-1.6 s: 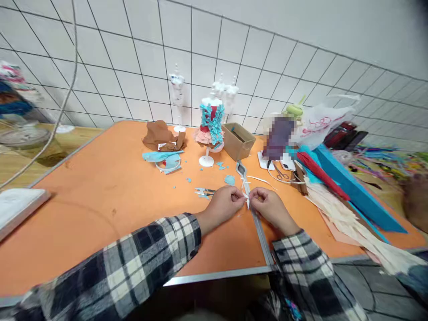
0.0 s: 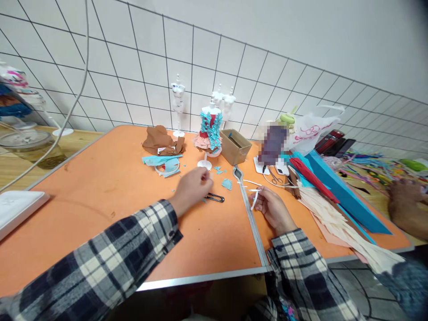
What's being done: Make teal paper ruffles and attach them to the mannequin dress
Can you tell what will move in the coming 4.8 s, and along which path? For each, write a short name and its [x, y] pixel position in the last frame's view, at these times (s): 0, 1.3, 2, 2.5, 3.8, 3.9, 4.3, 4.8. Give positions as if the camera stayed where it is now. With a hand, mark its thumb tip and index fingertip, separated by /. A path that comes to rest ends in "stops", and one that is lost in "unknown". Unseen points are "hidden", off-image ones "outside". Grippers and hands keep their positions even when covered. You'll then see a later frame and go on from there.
long white tape strip: [255, 199] [246, 202] [241, 204] [239, 204] [252, 203] [255, 211] [251, 212] [242, 187]
narrow teal paper scrap: [203, 200] [203, 200] hidden hidden [222, 228] [226, 233] stops
left hand: [208, 181]/[209, 183] [201, 170]/[202, 170] [238, 202]/[238, 206] [237, 203]/[236, 207] [247, 204]/[248, 197] [255, 213]/[259, 201] [249, 207]/[253, 209] [235, 183]/[236, 187]
right hand: [257, 190]/[258, 191] [248, 196]/[248, 196] [242, 199]/[243, 198] [240, 200]/[243, 198] [270, 219]/[270, 222] [265, 217]/[265, 221] [258, 211]/[256, 213] [262, 194]/[262, 179]

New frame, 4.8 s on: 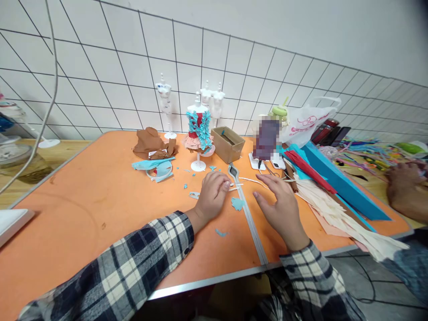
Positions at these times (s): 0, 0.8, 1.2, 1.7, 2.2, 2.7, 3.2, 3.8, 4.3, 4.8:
long white tape strip: [236, 186] [234, 187] [222, 179] [228, 176] [212, 183] [216, 178] [242, 179] stops
rounded teal paper piece: [237, 204] [237, 204] [237, 204] [190, 178] [196, 184] [201, 188] [170, 194] [171, 193] [166, 189] [161, 185]
left hand: [229, 183]/[231, 187] [233, 188]/[232, 193] [219, 174]/[219, 178] [192, 170]/[190, 155] [211, 196]/[209, 164] [201, 190]/[209, 173] [177, 197]/[179, 192] [176, 198]/[180, 192] [166, 188]/[172, 189] [156, 184]/[161, 185]
right hand: [257, 191]/[256, 177] [237, 192]/[233, 192] [225, 185]/[219, 187] [227, 165]/[249, 142] [214, 170]/[231, 153] [227, 165]/[234, 151] [242, 175]/[242, 163] [237, 177]/[238, 166] [239, 181]/[240, 169] [243, 167]/[251, 149]

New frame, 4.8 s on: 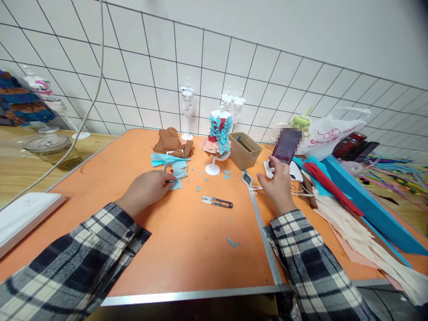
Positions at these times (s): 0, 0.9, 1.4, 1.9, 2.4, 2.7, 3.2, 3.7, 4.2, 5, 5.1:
black thread snips: [218, 202] [218, 202] [214, 198] [224, 194] [218, 186] stops
left hand: [172, 183]/[176, 184] [192, 250]/[195, 217] [230, 274]/[242, 284] [192, 185]/[195, 183] [197, 182]/[198, 181] [188, 179]/[194, 178] [197, 187]/[199, 192] [196, 195]/[198, 197] [194, 203]/[200, 204] [197, 207]/[205, 195] [196, 208]/[203, 193]
right hand: [260, 175]/[269, 158] [222, 214]/[219, 178] [223, 202]/[219, 181] [232, 197]/[230, 176] [222, 199]/[229, 170] [231, 190]/[235, 167] [223, 188]/[215, 169] [230, 218]/[223, 198] [223, 202]/[220, 184] [206, 210]/[201, 191] [207, 210]/[202, 191]

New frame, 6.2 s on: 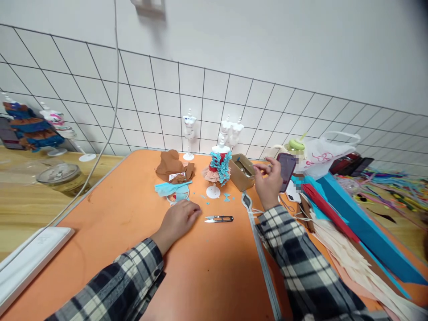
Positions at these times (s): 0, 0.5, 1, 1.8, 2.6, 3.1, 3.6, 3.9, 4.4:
left hand: [199, 210]/[199, 212] [193, 202]/[193, 204] [193, 206]/[193, 209] [193, 208]/[195, 211] stops
right hand: [257, 168]/[265, 159] [252, 184]/[256, 178] [203, 201]/[194, 185] [196, 193]/[191, 181] [263, 169]/[267, 157] [260, 188]/[264, 177] [253, 193]/[255, 185] [246, 195]/[248, 188] [254, 184]/[259, 181]

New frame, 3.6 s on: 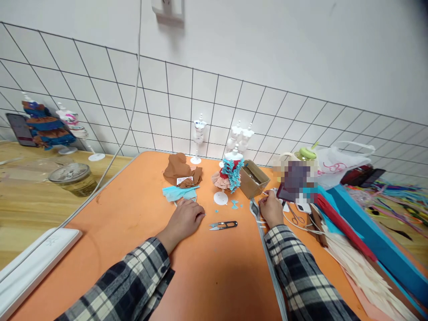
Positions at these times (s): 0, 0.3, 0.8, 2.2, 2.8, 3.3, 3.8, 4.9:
short white tape piece: hidden hidden [270, 192] [232, 205] [234, 203] [268, 175] [233, 215] [216, 230]
left hand: [204, 214]/[204, 216] [204, 214]/[204, 216] [204, 214]/[204, 216] [203, 214]/[204, 217] [203, 214]/[204, 217] [205, 215]/[207, 218] [206, 214]/[207, 206] [216, 229]/[216, 235]
right hand: [262, 200]/[264, 193] [255, 203]/[257, 195] [264, 192]/[270, 190] [230, 206]/[232, 204] [231, 205]/[232, 204] [266, 175]/[270, 172] [233, 228]/[236, 216] [229, 235]/[215, 230]

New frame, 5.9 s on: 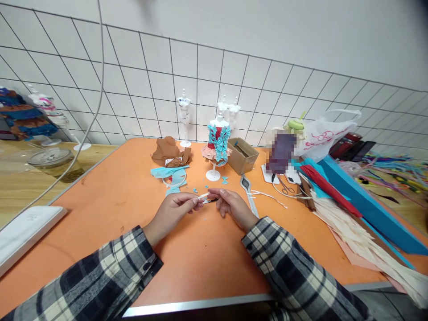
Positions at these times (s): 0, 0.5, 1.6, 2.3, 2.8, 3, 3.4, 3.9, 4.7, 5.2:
short white tape piece: [203, 196] [207, 201] [204, 205] [204, 202] [206, 205] [206, 206] [210, 200] [218, 191] [249, 153] hidden
left hand: [200, 200]/[203, 206] [201, 204]/[203, 210] [202, 207]/[208, 209] [204, 206]/[208, 214] [203, 211]/[205, 224] [202, 211]/[207, 217] [203, 207]/[205, 214] [196, 198]/[197, 200] stops
right hand: [219, 190]/[208, 190] [212, 201]/[214, 199] [209, 206]/[202, 205] [209, 208]/[204, 203] [209, 207]/[207, 208] [210, 205]/[210, 206] [216, 197]/[217, 199] [224, 189]/[225, 191] [250, 151]/[251, 153] [210, 202]/[206, 190]

